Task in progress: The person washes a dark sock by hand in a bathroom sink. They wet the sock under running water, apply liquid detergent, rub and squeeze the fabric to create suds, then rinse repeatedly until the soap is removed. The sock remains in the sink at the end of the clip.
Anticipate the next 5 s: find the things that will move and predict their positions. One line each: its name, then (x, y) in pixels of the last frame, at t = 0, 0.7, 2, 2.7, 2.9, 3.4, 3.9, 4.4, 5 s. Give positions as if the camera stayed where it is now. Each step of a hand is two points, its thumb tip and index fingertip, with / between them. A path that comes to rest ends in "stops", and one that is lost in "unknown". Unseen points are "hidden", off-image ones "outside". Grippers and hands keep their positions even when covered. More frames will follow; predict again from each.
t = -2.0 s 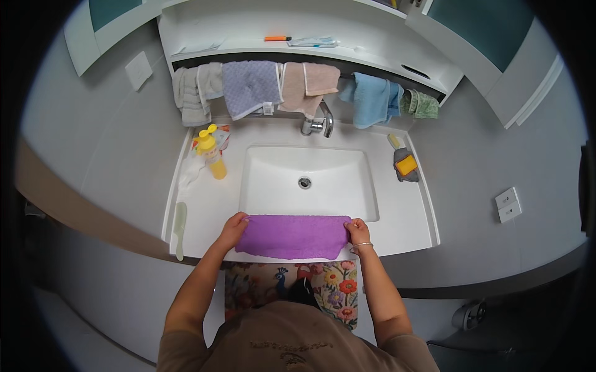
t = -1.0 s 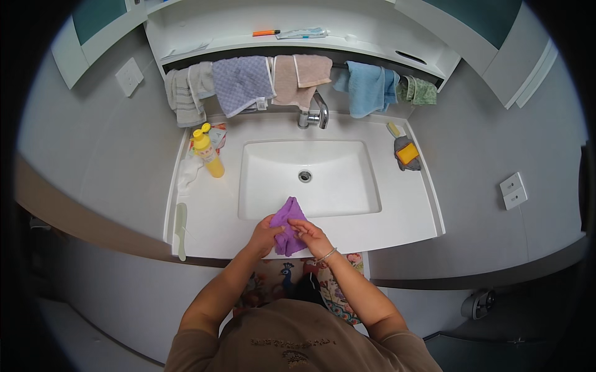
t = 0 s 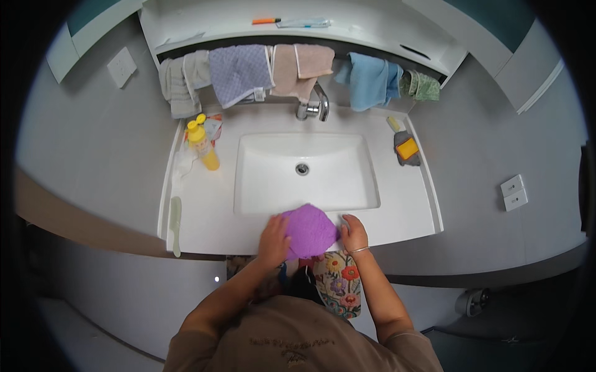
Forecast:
purple cloth: (308, 232) (301, 229) (338, 225) (389, 214) (391, 214) (397, 203) (409, 195) stops
left hand: (289, 238)/(287, 218) (293, 250)/(295, 233) (332, 239)/(337, 221) (334, 217)/(332, 200) (320, 214)/(315, 199) (383, 211)/(389, 200) (398, 195)/(404, 188) (401, 188)/(409, 184) (401, 163)/(398, 141)
right hand: (343, 228)/(344, 217) (322, 241)/(317, 229) (345, 237)/(346, 220) (394, 231)/(404, 219) (388, 231)/(390, 217) (397, 223)/(401, 209) (409, 211)/(413, 203) (407, 214)/(417, 204) (411, 219)/(418, 208)

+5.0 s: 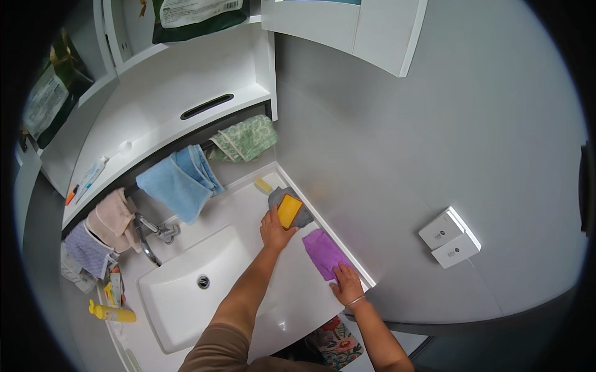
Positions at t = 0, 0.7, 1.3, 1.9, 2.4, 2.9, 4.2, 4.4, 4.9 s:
orange soap bar: (289, 211) (245, 223) (246, 222) (272, 227) (287, 221) stops
dark gray sock: (292, 210) (292, 210) (287, 263) (306, 278) (299, 272) (231, 272) (182, 285) (185, 288) (206, 292)
chrome faucet handle: (172, 230) (172, 230) (172, 230) (172, 230) (172, 230) (172, 230) (183, 223) stops
left hand: (293, 228)/(274, 207) (248, 237)/(229, 219) (250, 235)/(233, 216) (280, 242)/(260, 222) (238, 279)/(227, 269) (222, 292)/(217, 283) (167, 281)/(170, 277) (174, 285)/(175, 278) (188, 283)/(194, 276)
right hand: (334, 285)/(336, 268) (302, 249)/(303, 241) (286, 288)/(285, 284) (311, 302)/(310, 297) (304, 296)/(302, 292) (247, 275)/(244, 271) (184, 222)/(183, 221) (193, 235)/(193, 225) (199, 273)/(199, 274)

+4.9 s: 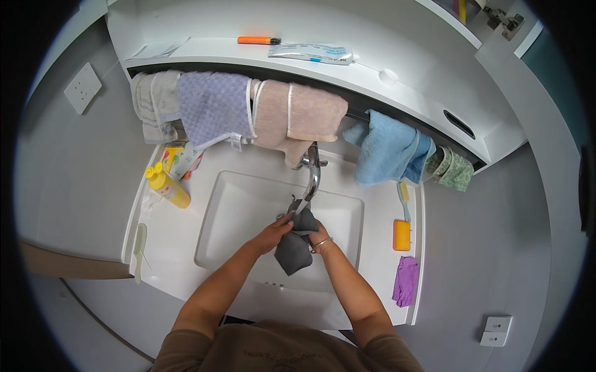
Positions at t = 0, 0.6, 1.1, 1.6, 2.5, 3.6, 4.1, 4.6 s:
dark gray sock: (296, 238) (277, 217) (289, 230) (288, 235) (293, 220) (287, 219) (288, 221) (286, 223)
left hand: (292, 221)/(295, 216) (272, 218)/(281, 220) (281, 206)/(287, 203) (286, 230)/(284, 222) (286, 217)/(289, 209) (280, 210)/(287, 205) (279, 209)/(290, 206) (267, 208)/(279, 209)
right hand: (302, 217)/(296, 215) (271, 236)/(276, 223) (311, 214)/(306, 209) (305, 205)/(303, 214) (322, 163)/(322, 162) (318, 156)/(315, 160) (315, 159)/(321, 156) (308, 212)/(307, 202)

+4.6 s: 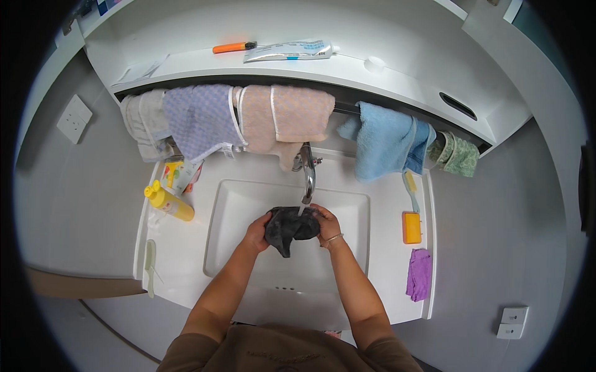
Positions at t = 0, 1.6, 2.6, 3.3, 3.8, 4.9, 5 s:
left hand: (270, 213)/(282, 213) (285, 205)/(290, 212) (291, 218)/(297, 219) (278, 209)/(283, 201) (285, 214)/(293, 213) (288, 213)/(295, 220) (280, 210)/(287, 213)
right hand: (312, 213)/(311, 203) (288, 223)/(288, 228) (300, 215)/(303, 220) (307, 228)/(306, 227) (304, 238)/(304, 222) (308, 216)/(310, 217) (308, 214)/(305, 213)

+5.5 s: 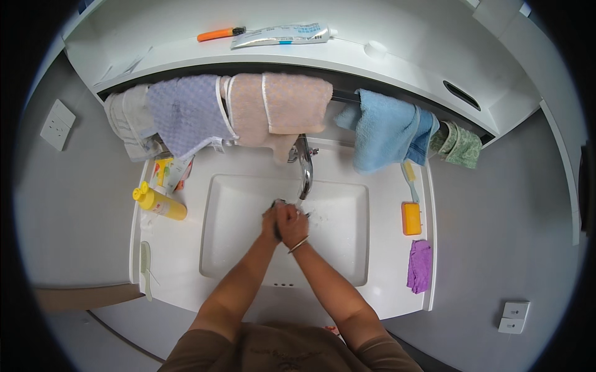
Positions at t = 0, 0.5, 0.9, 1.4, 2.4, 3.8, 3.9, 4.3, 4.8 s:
dark gray sock: (280, 220) (289, 224) (280, 216) (302, 222) (284, 219) (290, 230) (295, 229) (291, 217) (285, 228)
left hand: (280, 205)/(290, 207) (284, 207)/(291, 208) (276, 207)/(290, 210) (286, 203)/(297, 207) (277, 202)/(288, 209) (284, 207)/(292, 212) (290, 205)/(296, 210) (260, 213)/(260, 208) (252, 235)/(257, 224)
right hand: (282, 205)/(288, 213) (307, 205)/(298, 207) (286, 214)/(290, 216) (309, 195)/(303, 201) (282, 208)/(288, 213) (292, 205)/(293, 212) (305, 197)/(306, 204) (320, 219)/(322, 219) (318, 233)/(317, 227)

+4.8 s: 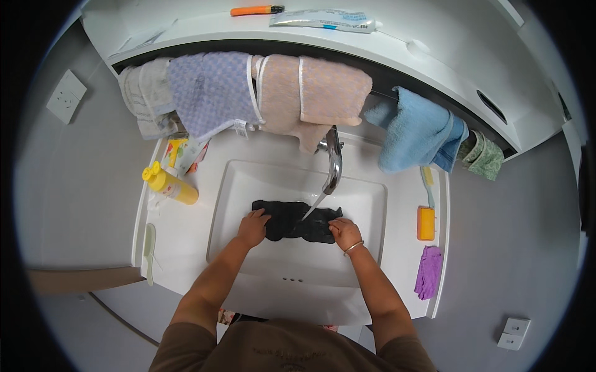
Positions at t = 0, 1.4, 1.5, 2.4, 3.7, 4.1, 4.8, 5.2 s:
dark gray sock: (296, 221) (288, 234) (285, 235) (286, 211) (304, 208) (301, 212) (310, 220) (312, 217)
left hand: (261, 225)/(267, 214) (282, 211)/(289, 214) (286, 215)/(294, 218) (277, 192)/(276, 177) (274, 204)/(273, 196) (284, 195)/(298, 192) (299, 194)/(306, 205) (300, 203)/(304, 201)
right hand: (330, 229)/(329, 223) (303, 222)/(295, 221) (295, 227)/(293, 230) (307, 227)/(308, 227) (347, 200)/(340, 196) (313, 226)/(312, 214) (316, 213)/(322, 203) (335, 197)/(331, 197)

